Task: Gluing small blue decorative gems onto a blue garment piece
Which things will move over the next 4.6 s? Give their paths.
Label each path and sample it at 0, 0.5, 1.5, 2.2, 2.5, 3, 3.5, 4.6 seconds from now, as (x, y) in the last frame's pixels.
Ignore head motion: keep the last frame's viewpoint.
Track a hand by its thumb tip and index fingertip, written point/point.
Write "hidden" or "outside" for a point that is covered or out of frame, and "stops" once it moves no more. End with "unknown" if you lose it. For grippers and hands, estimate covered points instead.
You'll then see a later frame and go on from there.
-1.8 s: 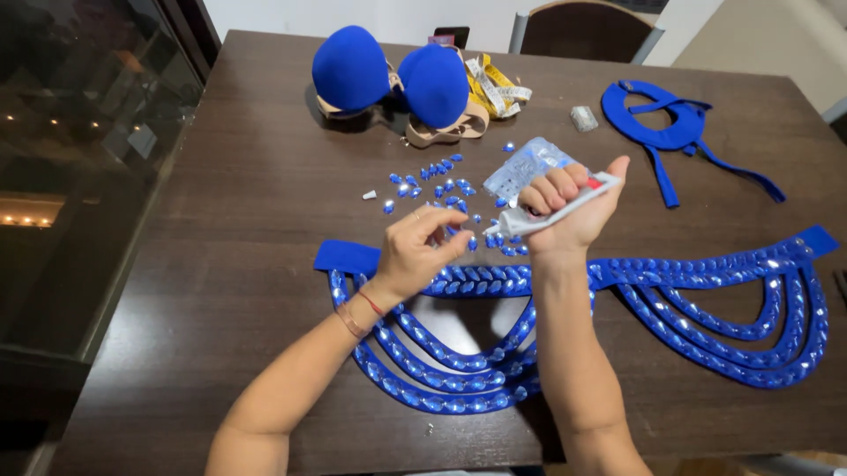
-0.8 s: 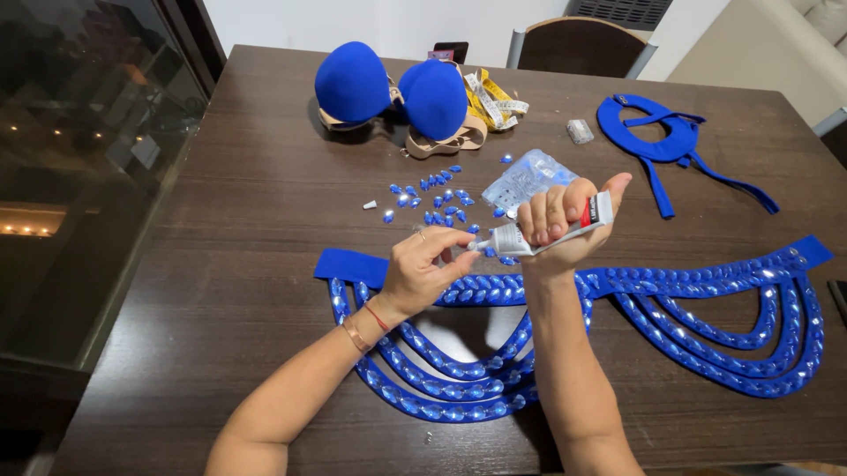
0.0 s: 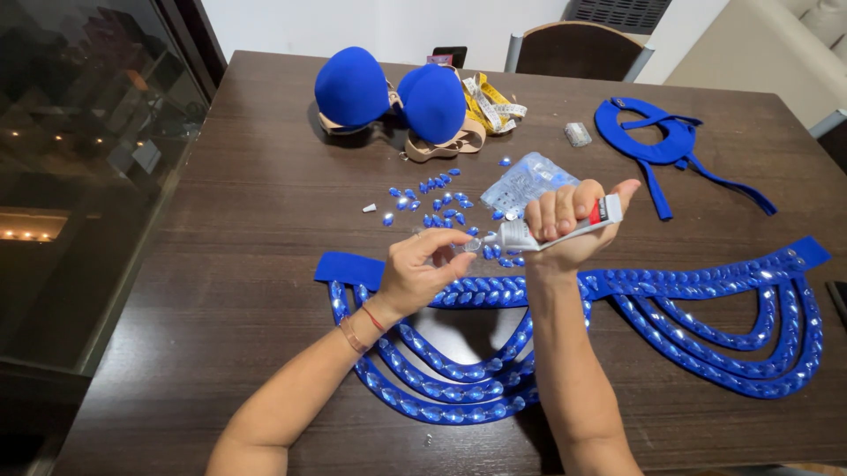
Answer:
glue tube: (556, 226) (575, 214) (592, 236) (572, 235) stops
small blue gem: (471, 246) (415, 246) (399, 271) (398, 269) hidden hidden hidden (408, 281)
left hand: (471, 253)/(468, 240) (413, 256)/(406, 242) (409, 282)/(393, 271) (405, 272)/(397, 267) (398, 288)/(391, 283) (392, 287)/(388, 292) (401, 291)/(389, 284) (395, 284)/(395, 290)
right hand: (633, 191)/(581, 215) (635, 180)/(605, 195) (623, 200)/(612, 210) (593, 222)/(609, 226) (603, 212)/(622, 206) (600, 206)/(617, 197) (594, 190)/(614, 181) (423, 296)/(417, 285)

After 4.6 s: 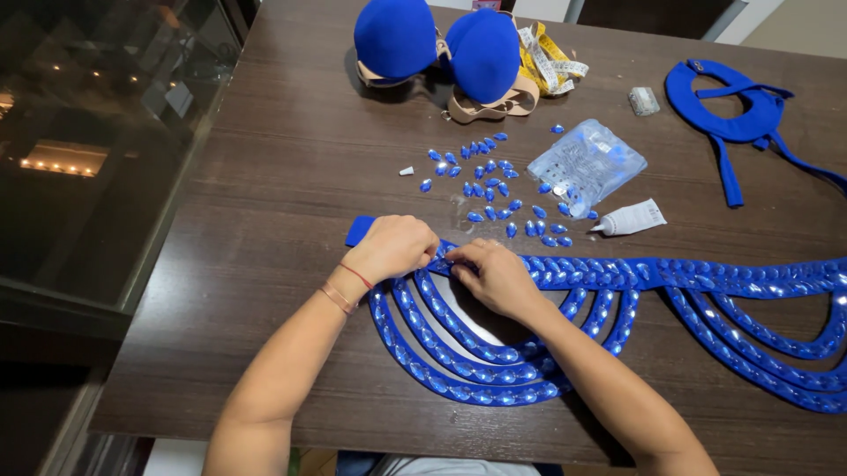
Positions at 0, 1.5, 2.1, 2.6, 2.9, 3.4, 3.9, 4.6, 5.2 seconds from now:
glue tube: (630, 219) (630, 219) (630, 219) (630, 219) (630, 219) (630, 219) (630, 219) (655, 200) (624, 201)
small blue gem: hidden hidden hidden (500, 171) (475, 213) (472, 200) (406, 147) (417, 160) (519, 232)
left hand: (427, 255)/(426, 261) (380, 201)/(385, 197) (401, 211)/(402, 205) (407, 215)/(408, 210) (473, 219)/(467, 204) (482, 212)/(476, 197) (411, 148)/(404, 137) (432, 165)/(421, 147) (519, 239)/(519, 222)
right hand: (455, 271)/(449, 258) (468, 198)/(465, 184) (502, 194)/(504, 188) (498, 199)/(502, 183) (479, 210)/(486, 179) (480, 216)/(477, 202) (632, 177)/(685, 177) (654, 207)/(690, 194) (685, 162)/(648, 181)

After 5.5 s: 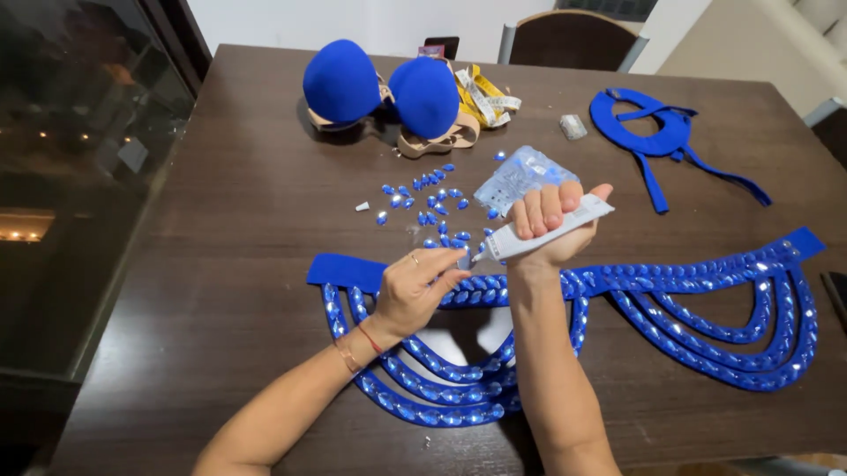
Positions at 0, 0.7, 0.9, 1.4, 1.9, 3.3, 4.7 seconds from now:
glue tube: (543, 229) (530, 237) (531, 236) (533, 235) (535, 235) (604, 230) (604, 230)
small blue gem: (464, 262) (461, 266) (461, 264) (462, 265) (462, 263) (446, 249) (447, 267)
left hand: (466, 269)/(466, 250) (463, 271)/(465, 253) (463, 270)/(463, 251) (464, 271)/(464, 252) (464, 271)/(463, 253) (447, 255)/(448, 240) (443, 273)/(442, 262)
right hand: (606, 190)/(568, 210) (594, 189)/(552, 217) (597, 188)/(554, 218) (600, 189)/(555, 216) (606, 188)/(559, 213) (445, 265)/(457, 223) (448, 277)/(455, 223)

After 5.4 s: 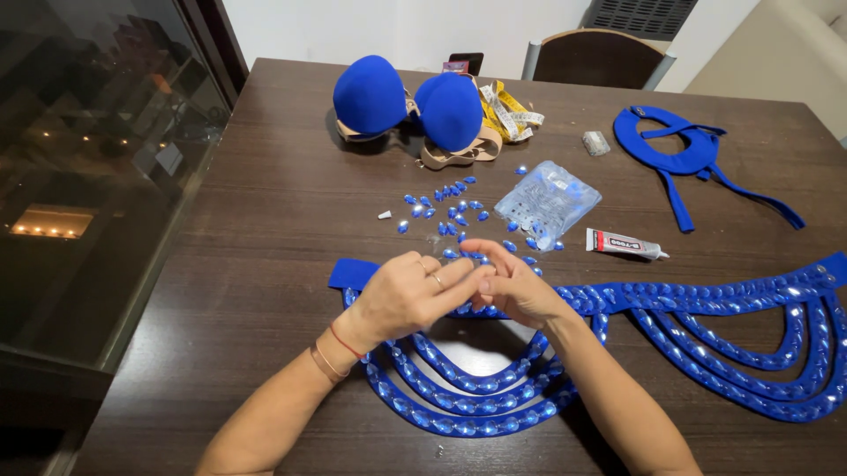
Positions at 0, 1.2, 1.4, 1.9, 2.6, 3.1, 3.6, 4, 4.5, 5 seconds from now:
small blue gem: (484, 267) (405, 275) (406, 278) (408, 276) (406, 280) (407, 280) hidden hidden hidden hidden
left hand: (470, 285)/(482, 275) (404, 280)/(402, 269) (401, 284)/(403, 275) (401, 280)/(405, 274) (402, 282)/(406, 277) (397, 263)/(400, 259) (423, 324)/(412, 285) (432, 280)/(427, 234) (457, 238)/(458, 211) (443, 234)/(447, 215)
right hand: (477, 286)/(465, 246) (495, 259)/(485, 237) (510, 266)/(499, 242) (506, 268)/(491, 244) (419, 301)/(409, 283) (414, 292)/(410, 282) (470, 227)/(464, 207) (535, 241)/(528, 233) (535, 247)/(534, 237) (525, 237)/(511, 224)

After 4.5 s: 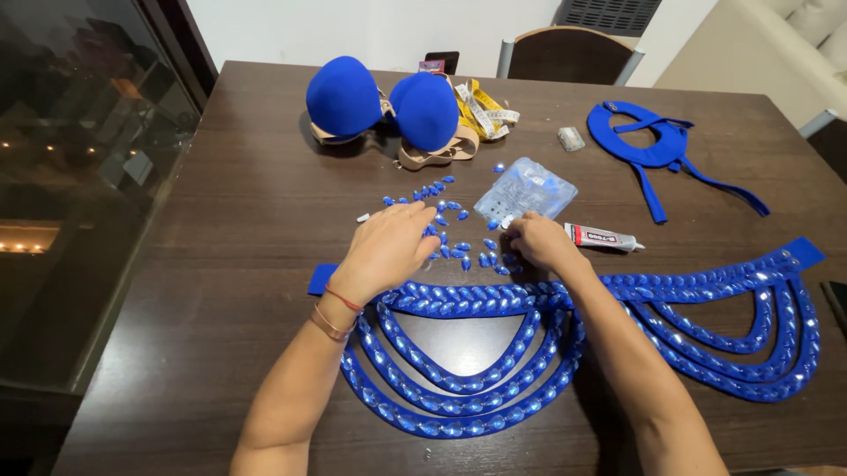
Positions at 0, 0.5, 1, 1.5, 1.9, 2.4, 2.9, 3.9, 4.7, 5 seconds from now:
glue tube: (602, 239) (602, 239) (602, 239) (602, 239) (602, 239) (594, 201) (535, 226) (525, 242) (530, 244) (541, 241)
small blue gem: hidden hidden hidden (465, 229) (457, 235) (447, 243) (460, 261) stops
left hand: (433, 240)/(434, 213) (418, 237)/(422, 218) (415, 233)/(420, 212) (460, 240)/(465, 236) (455, 244)/(451, 238) (445, 255)/(444, 233) (458, 271)/(456, 253) stops
right hand: (513, 245)/(512, 235) (502, 235)/(489, 223) (495, 228)/(497, 223) (470, 241)/(464, 244) (520, 244)/(508, 210) (606, 212)/(596, 204) (596, 188)/(555, 215) (591, 201)/(542, 233) (600, 201)/(549, 233) (610, 200)/(558, 230)

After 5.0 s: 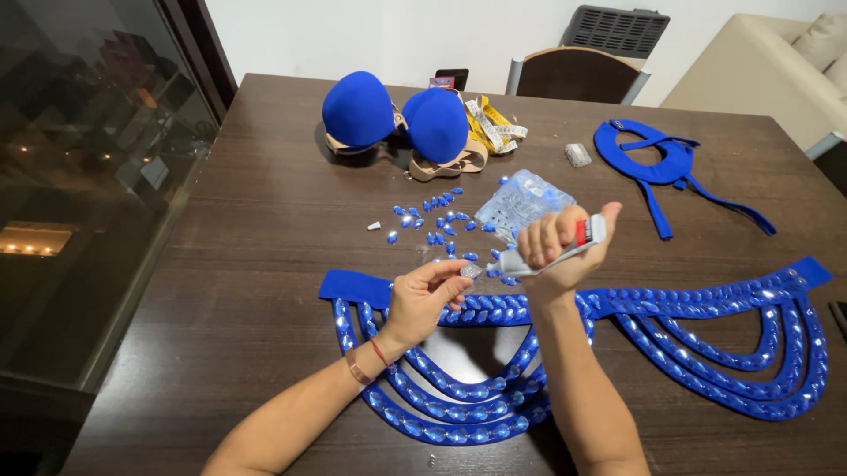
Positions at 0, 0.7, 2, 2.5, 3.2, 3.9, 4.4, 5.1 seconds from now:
glue tube: (548, 251) (596, 257) stops
small blue gem: (471, 271) (442, 241) (441, 238) (415, 247) (385, 298) (386, 300) stops
left hand: (467, 279)/(465, 263) (438, 242)/(436, 235) (428, 250)/(433, 246) (407, 249)/(410, 245) (381, 305)/(375, 297) (382, 309)/(376, 301) (379, 311)/(377, 300) (349, 285)/(353, 275)
right hand: (616, 213)/(565, 240) (519, 230)/(535, 208) (441, 245)/(435, 246) (434, 239)/(422, 243) (400, 300)/(401, 288) (399, 292)/(392, 283) (401, 290)/(390, 287) (382, 304)/(387, 297)

